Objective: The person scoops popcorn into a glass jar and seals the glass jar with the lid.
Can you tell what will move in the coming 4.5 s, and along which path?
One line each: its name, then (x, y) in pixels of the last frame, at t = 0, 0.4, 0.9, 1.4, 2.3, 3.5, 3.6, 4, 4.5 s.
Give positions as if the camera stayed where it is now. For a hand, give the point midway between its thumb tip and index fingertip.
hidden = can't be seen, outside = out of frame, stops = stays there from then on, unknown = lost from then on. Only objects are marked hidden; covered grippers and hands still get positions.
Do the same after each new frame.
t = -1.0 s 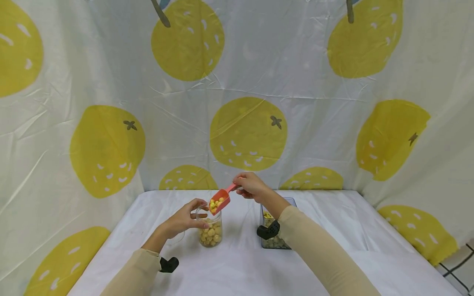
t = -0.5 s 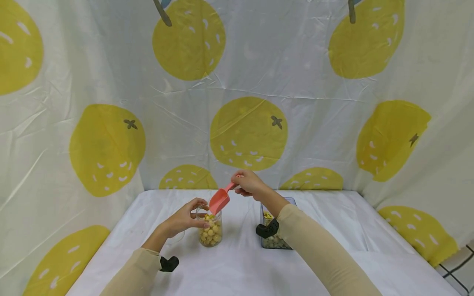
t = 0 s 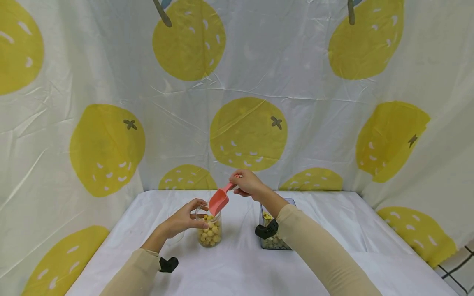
red plastic scoop: (221, 200) (221, 199) (224, 194) (238, 184) (274, 187) (286, 206) stops
right hand: (234, 181) (234, 180) (238, 175) (256, 167) (294, 173) (304, 191) (302, 193) stops

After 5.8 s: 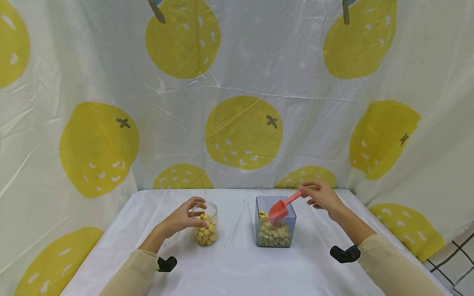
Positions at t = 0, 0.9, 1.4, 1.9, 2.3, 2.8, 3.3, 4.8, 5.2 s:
left hand: (210, 214) (206, 210) (201, 210) (193, 207) (185, 208) (176, 214) (171, 222) (169, 230) (167, 230)
right hand: (306, 187) (299, 176) (274, 177) (254, 180) (241, 185) (225, 194) (217, 207) (210, 217) (210, 217)

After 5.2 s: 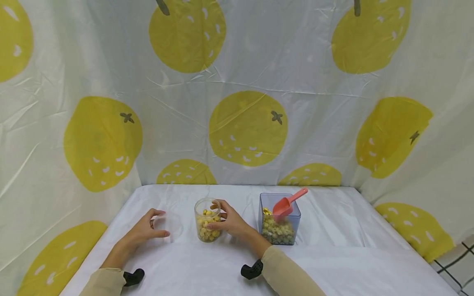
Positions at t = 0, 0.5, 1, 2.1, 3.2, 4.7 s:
clear round jar lid: (168, 224) (165, 223) (164, 219) (172, 208) (199, 202) (207, 205)
left hand: (170, 226) (167, 223) (171, 217) (180, 209) (205, 203) (218, 207)

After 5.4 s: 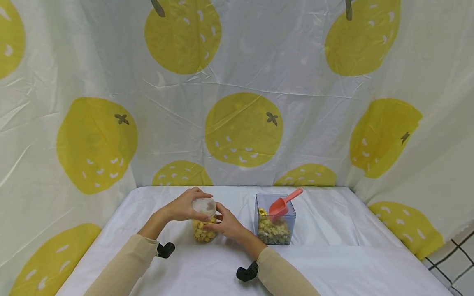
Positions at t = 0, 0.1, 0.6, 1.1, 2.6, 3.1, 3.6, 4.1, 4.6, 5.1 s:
left hand: (216, 209) (216, 209) (215, 209) (214, 206) (198, 206) (206, 216) stops
right hand: (209, 215) (209, 215) (209, 215) (212, 210) (212, 201) (206, 202) (201, 208) stops

